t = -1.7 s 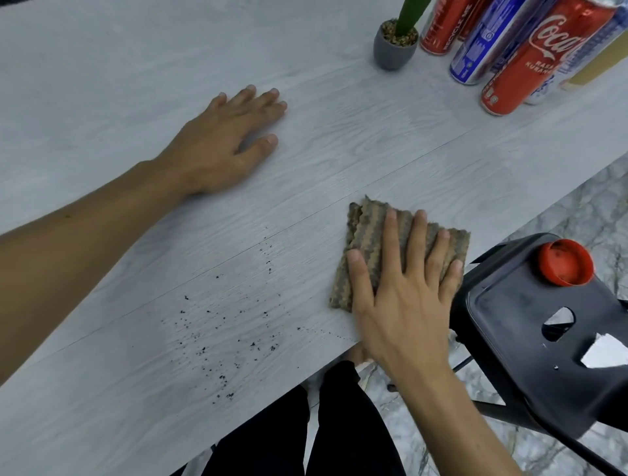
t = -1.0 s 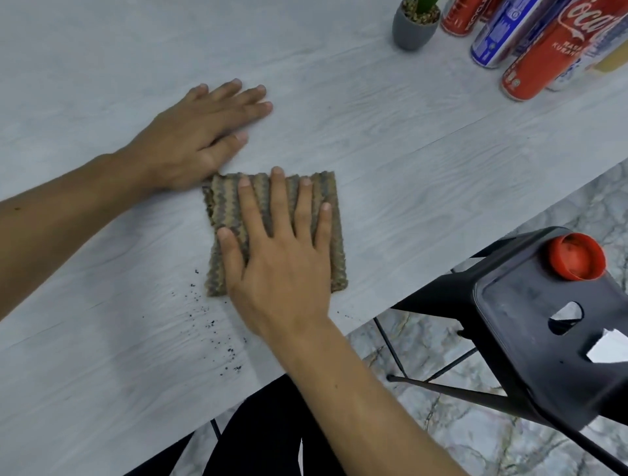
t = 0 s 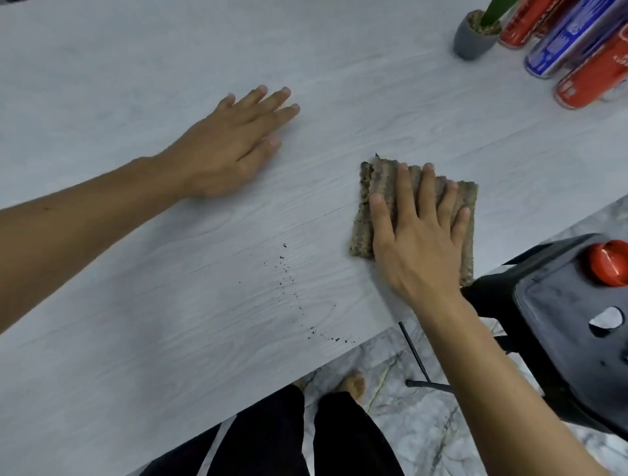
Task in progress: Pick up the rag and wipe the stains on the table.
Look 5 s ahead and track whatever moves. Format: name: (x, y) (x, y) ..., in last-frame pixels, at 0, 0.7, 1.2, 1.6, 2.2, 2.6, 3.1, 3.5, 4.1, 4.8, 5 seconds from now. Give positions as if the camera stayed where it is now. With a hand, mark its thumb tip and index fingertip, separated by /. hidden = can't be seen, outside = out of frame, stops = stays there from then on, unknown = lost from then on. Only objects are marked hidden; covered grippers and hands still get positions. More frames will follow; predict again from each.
brown and gray striped rag: (414, 218) (306, 306) (376, 294) (317, 241) (269, 331) (271, 362) (278, 356) (279, 361) (296, 398) (416, 465) (468, 456)
left hand: (275, 138)/(293, 104) (261, 150)/(281, 117) (242, 160)/(259, 124) (200, 180)/(216, 145) (162, 224)/(171, 176) (178, 377)/(169, 320) (260, 400)/(237, 348) (245, 379)/(234, 369) (262, 429)/(247, 411) outside/(346, 445) (421, 468)/(395, 425)
right hand: (379, 196)/(410, 162) (263, 302)/(280, 249) (342, 290)/(371, 242) (272, 230)/(298, 185) (220, 335)/(230, 274) (314, 331)/(316, 267) (317, 353)/(300, 309) (328, 338)/(308, 324) (347, 383)/(336, 358) (451, 432)/(442, 404) (499, 431)/(489, 401)

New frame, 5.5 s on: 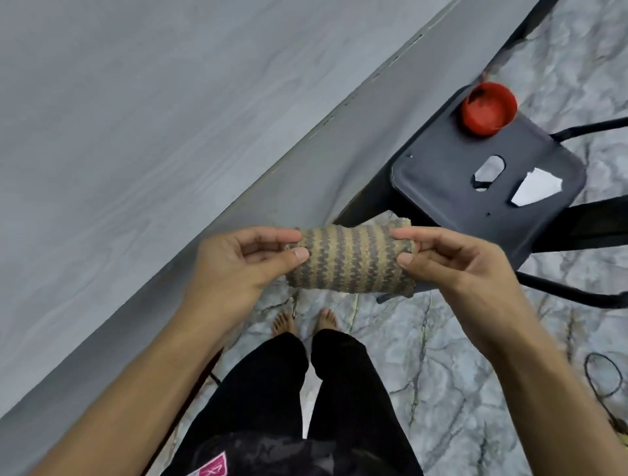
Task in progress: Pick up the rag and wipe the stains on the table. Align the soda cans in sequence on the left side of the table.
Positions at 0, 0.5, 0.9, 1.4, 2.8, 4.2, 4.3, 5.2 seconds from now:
brown and gray striped rag: (351, 257) (443, 193) (453, 157) (448, 158) (439, 147) stops
red Coca-Cola can: hidden hidden outside outside outside outside outside (69, 40)
left hand: (305, 255)/(301, 236) (410, 172)/(413, 157) (428, 141)/(433, 127) (425, 142)/(428, 135) outside outside outside outside
right hand: (399, 257)/(396, 233) (483, 201)/(489, 182) (482, 167)/(487, 150) (475, 170)/(478, 158) outside outside outside outside

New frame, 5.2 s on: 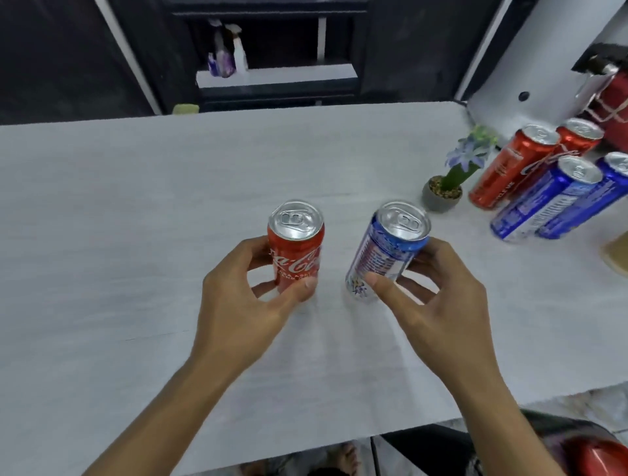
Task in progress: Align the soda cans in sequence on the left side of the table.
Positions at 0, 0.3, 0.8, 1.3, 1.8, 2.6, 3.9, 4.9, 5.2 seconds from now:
red Coca-Cola can: (295, 250) (175, 235) (111, 208) (106, 207) (101, 208) (85, 209) stops
blue and silver Revive can: (386, 251) (249, 240) (159, 195) (156, 201) (163, 198) (153, 203) stops
blue and silver Revive can: (545, 199) (545, 199) (545, 199) (545, 199) (545, 199) (545, 199) (545, 199) (523, 204) (464, 215)
dark blue Pepsi can: (589, 199) (589, 199) (589, 199) (589, 199) (589, 199) (589, 199) (589, 199) (591, 205) (543, 221)
left hand: (319, 283)/(288, 239) (175, 267)/(138, 230) (104, 230)/(71, 199) (102, 225)/(74, 197) (98, 238)/(64, 207) (179, 329)/(184, 284) (575, 222)/(527, 183) (550, 227)/(511, 192) (495, 239)/(458, 205)
right hand: (372, 280)/(404, 239) (230, 267)/(262, 227) (126, 216)/(160, 183) (126, 219)/(154, 190) (124, 224)/(175, 187) (200, 328)/(229, 284) (610, 212)/outside (568, 222)/(602, 196) (526, 242)/(557, 212)

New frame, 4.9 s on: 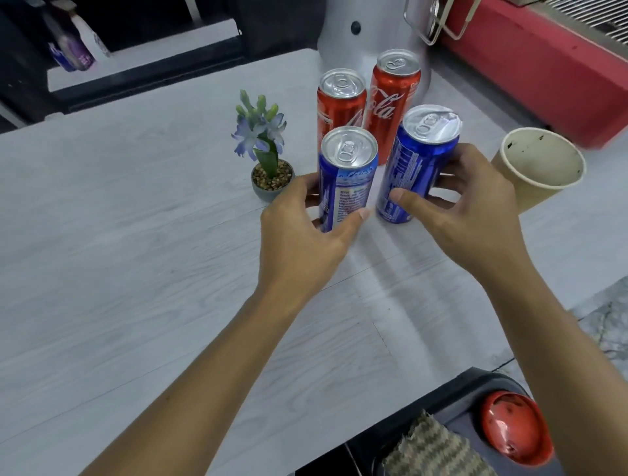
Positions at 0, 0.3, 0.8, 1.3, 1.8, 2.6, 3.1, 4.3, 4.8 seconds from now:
blue and silver Revive can: (345, 181) (273, 214) (68, 292) outside outside outside outside stops
dark blue Pepsi can: (417, 164) (354, 205) (146, 293) outside outside (6, 245) (15, 259) stops
left hand: (367, 208)/(325, 171) (290, 249)/(250, 209) (47, 346)/(8, 306) outside outside outside outside (303, 325)/(293, 273) (378, 177)/(324, 124)
right hand: (393, 192)/(431, 148) (335, 238)/(371, 187) (119, 339)/(159, 271) outside outside outside outside/(57, 250) (344, 325)/(360, 276) (414, 174)/(436, 145)

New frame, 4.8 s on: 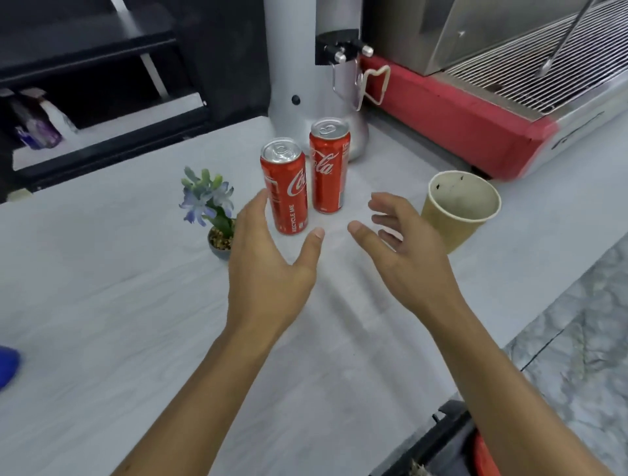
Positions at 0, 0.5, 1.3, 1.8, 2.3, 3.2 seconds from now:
red Coca-Cola can: (286, 186) (284, 184) (290, 217) (176, 315) (55, 331) (47, 298)
red Coca-Cola can: (330, 166) (329, 165) (337, 188) (278, 278) (119, 315) (74, 275)
left hand: (320, 229)/(266, 187) (321, 198)/(275, 176) (314, 240)/(280, 214) (196, 357)/(140, 315) (61, 368)/outside (50, 316)/outside
right hand: (353, 223)/(372, 195) (320, 184)/(347, 149) (325, 205)/(347, 169) (264, 316)/(290, 255) (93, 359)/(125, 288) (44, 308)/(72, 256)

